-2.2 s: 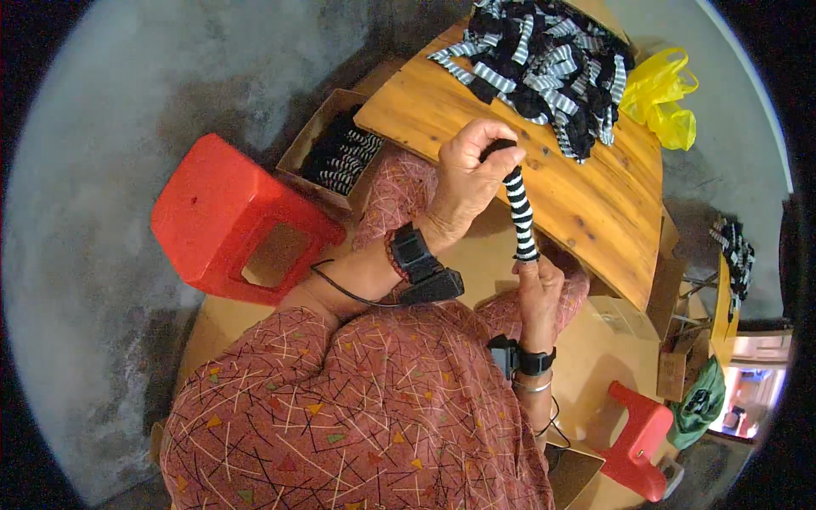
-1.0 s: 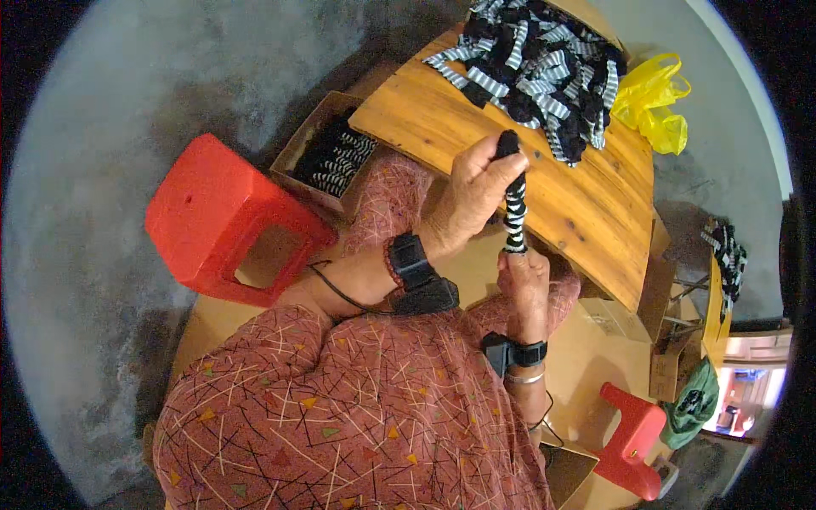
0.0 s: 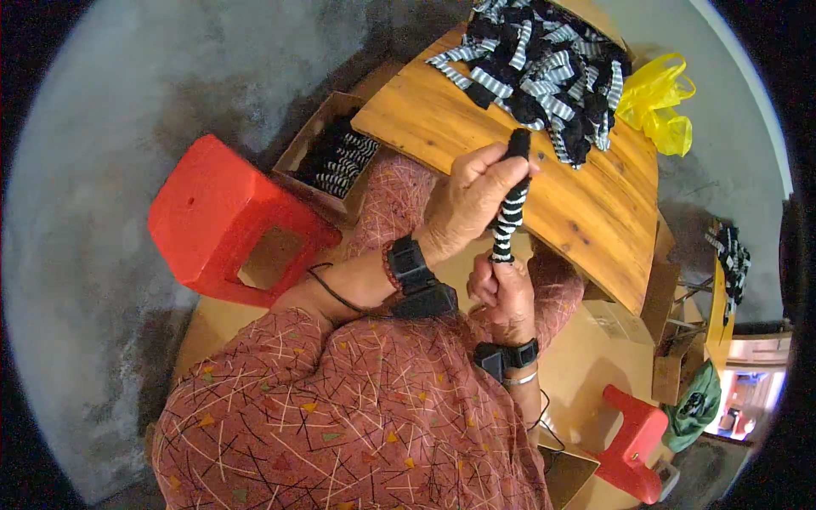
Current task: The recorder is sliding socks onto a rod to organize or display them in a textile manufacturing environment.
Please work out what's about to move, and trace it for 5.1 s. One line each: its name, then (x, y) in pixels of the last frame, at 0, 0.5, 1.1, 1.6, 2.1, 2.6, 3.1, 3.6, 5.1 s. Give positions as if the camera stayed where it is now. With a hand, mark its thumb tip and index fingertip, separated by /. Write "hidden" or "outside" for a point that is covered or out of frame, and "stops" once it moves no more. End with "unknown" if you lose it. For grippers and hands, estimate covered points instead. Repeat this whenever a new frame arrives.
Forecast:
black-and-white striped sock with black foot: (515, 196) (512, 195) (505, 194) (517, 187) (508, 191) (513, 191) (515, 199) (517, 202) (493, 186)
left hand: (525, 165)/(530, 177) (513, 145)/(508, 154) (505, 158)/(519, 168) (515, 158)/(515, 175) (494, 130)/(493, 108) (500, 125)/(504, 147) (501, 135)/(513, 145) (522, 162)/(523, 175) (472, 120)/(492, 135)
right hand: (500, 255)/(490, 280) (517, 254)/(515, 273) (497, 253)/(485, 268) (517, 246)/(509, 262) (514, 251)/(506, 269) (523, 249)/(518, 263) (519, 262)/(508, 278) (516, 258)/(505, 273) (504, 250)/(495, 264)

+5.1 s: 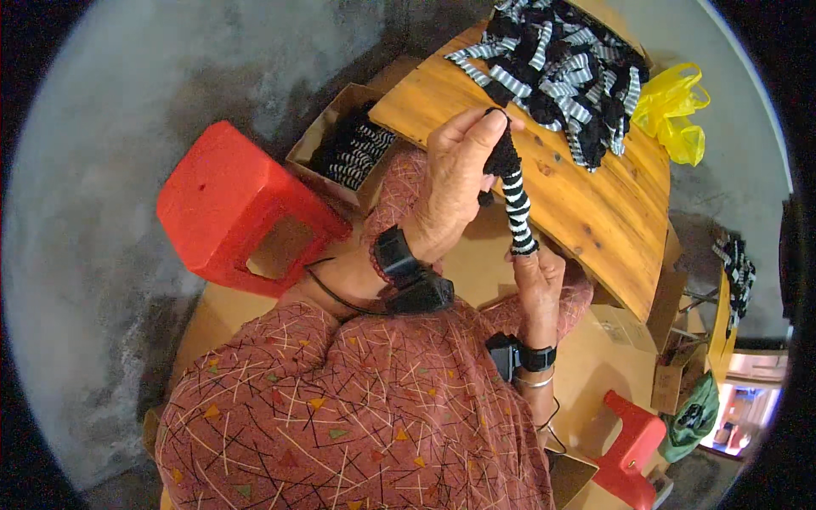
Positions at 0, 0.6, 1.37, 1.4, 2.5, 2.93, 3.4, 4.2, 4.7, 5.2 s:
black-and-white striped sock with black foot: (513, 184) (511, 195) (512, 191) (514, 190) (528, 199) (519, 193) (525, 194) (515, 203) (521, 201) (523, 206)
left hand: (497, 117)/(515, 133) (527, 157)/(521, 172) (504, 133)/(521, 150) (506, 136)/(522, 152) (542, 163)/(536, 180) (517, 139)/(528, 154) (531, 150)/(537, 159) (509, 146)/(515, 148) (513, 152)/(513, 153) (525, 159)/(525, 168)
right hand: (519, 247)/(509, 261) (505, 248)/(495, 264) (508, 249)/(498, 264) (509, 248)/(497, 264) (524, 254)/(514, 272) (514, 254)/(504, 270) (515, 254)/(505, 272) (516, 263)/(505, 280) (524, 261)/(513, 273) (529, 259)/(521, 270)

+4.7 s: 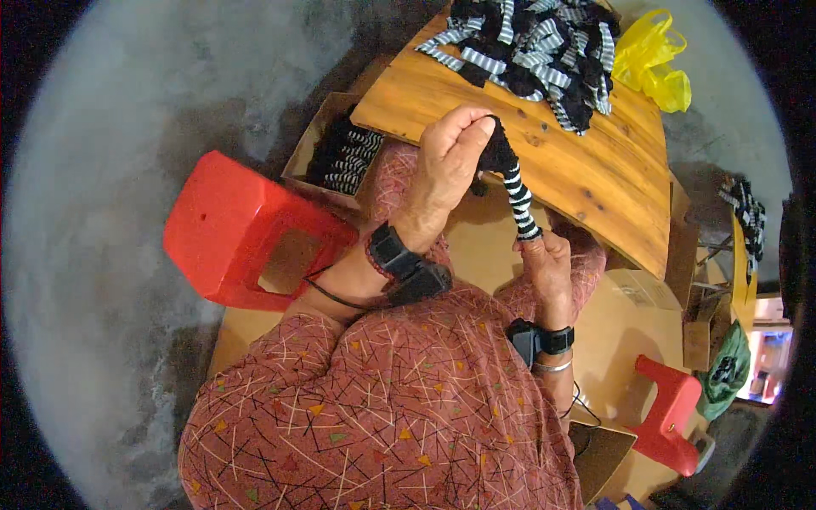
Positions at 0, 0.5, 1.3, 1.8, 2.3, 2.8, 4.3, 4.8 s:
black-and-white striped sock with black foot: (511, 175) (515, 179) (525, 166) (527, 166) (514, 168) (504, 167) stops
left hand: (492, 126)/(493, 127) (505, 131)/(508, 139) (507, 140)/(504, 125) (513, 123)/(513, 112) (501, 108)/(504, 114) (478, 111)/(495, 120) (491, 113)/(500, 121) (494, 116)/(497, 126)
right hand: (526, 234)/(517, 249) (531, 232)/(526, 245) (533, 224)/(532, 249) (535, 226)/(544, 245) (528, 227)/(529, 245) (516, 227)/(507, 238) (508, 231)/(499, 250) (517, 227)/(509, 244)

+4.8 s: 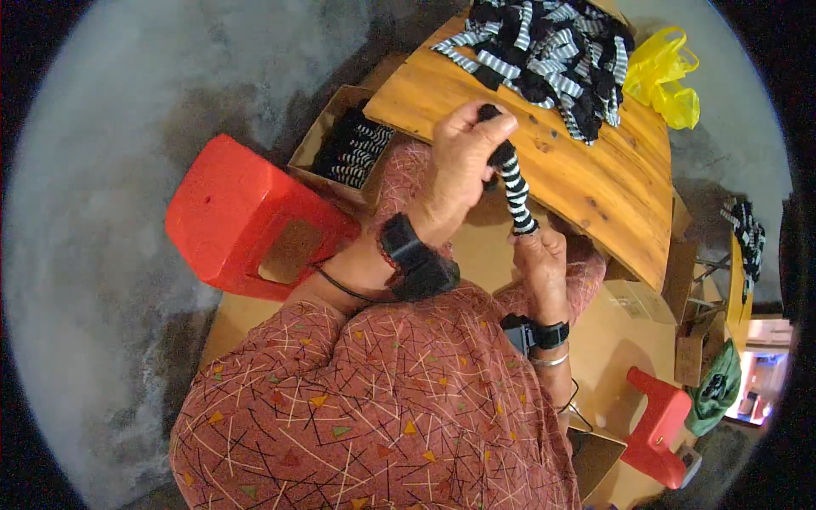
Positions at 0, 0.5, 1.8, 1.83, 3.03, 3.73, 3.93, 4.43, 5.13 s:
left hand: (510, 118)/(512, 129) (501, 114)/(514, 123) (501, 126)/(508, 124) (499, 121)/(507, 120) (510, 120)/(508, 128) (508, 126)/(501, 138) (520, 141)/(513, 151) (493, 114)/(498, 133) (508, 132)/(505, 153)

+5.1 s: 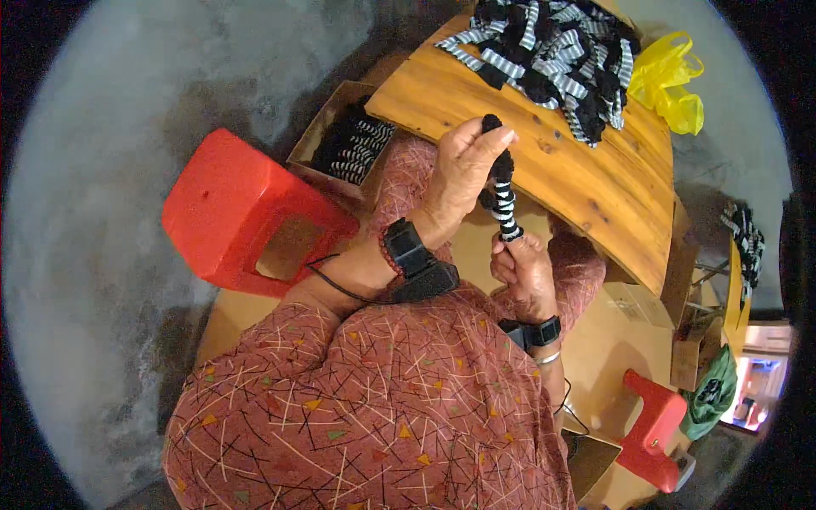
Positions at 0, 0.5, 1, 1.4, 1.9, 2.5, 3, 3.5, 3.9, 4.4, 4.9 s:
black-and-white striped sock with black foot: (502, 180) (508, 178) (525, 173) (527, 171) (534, 176) (542, 179) (566, 174) (550, 170) (526, 176) (517, 181) (513, 177)
left hand: (510, 134)/(507, 154) (505, 134)/(510, 147) (520, 139)/(508, 137) (513, 125)/(510, 137) (532, 142)/(528, 151) (516, 164)/(514, 167) (519, 159)/(522, 151) (510, 126)/(508, 116) (522, 156)/(524, 146) (509, 141)/(517, 141) (505, 134)/(506, 131)
right hand: (509, 235)/(501, 250) (514, 235)/(505, 251) (534, 227)/(530, 245) (537, 227)/(543, 248) (535, 239)/(524, 257) (538, 242)/(528, 254) (551, 233)/(538, 248) (546, 234)/(535, 247) (532, 237)/(530, 241) (529, 234)/(529, 246) (526, 234)/(523, 245)

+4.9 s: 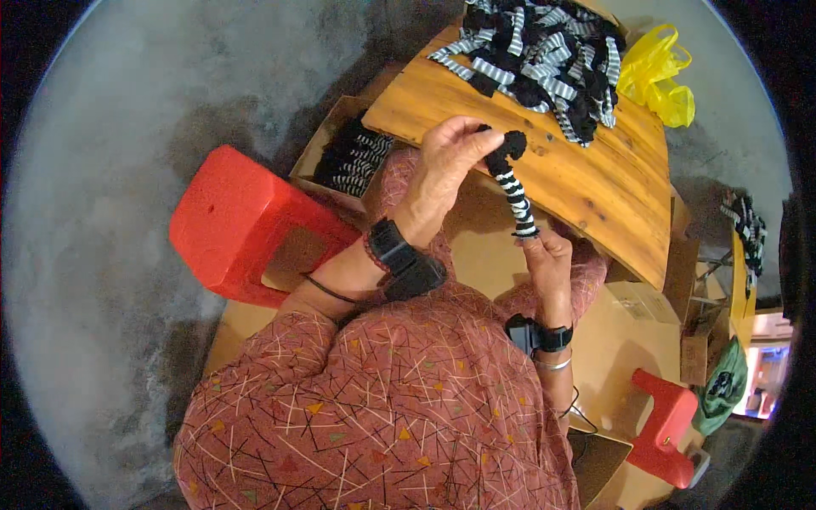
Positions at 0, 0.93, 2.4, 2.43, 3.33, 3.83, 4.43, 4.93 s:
black-and-white striped sock with black foot: (506, 178) (502, 175) (489, 174) (490, 173) (514, 187) (514, 181) (526, 185) (503, 175)
left hand: (494, 137)/(495, 135) (488, 127)/(489, 125) (474, 127)/(482, 127) (475, 126)/(483, 125) (508, 141)/(506, 148) (503, 130)/(515, 140) (519, 134)/(526, 147) (481, 112)/(495, 126)
right hand: (523, 234)/(520, 245) (520, 229)/(513, 241) (510, 219)/(506, 230) (511, 220)/(507, 232) (525, 244)/(519, 262) (523, 239)/(514, 259) (531, 244)/(522, 260) (517, 248)/(512, 257)

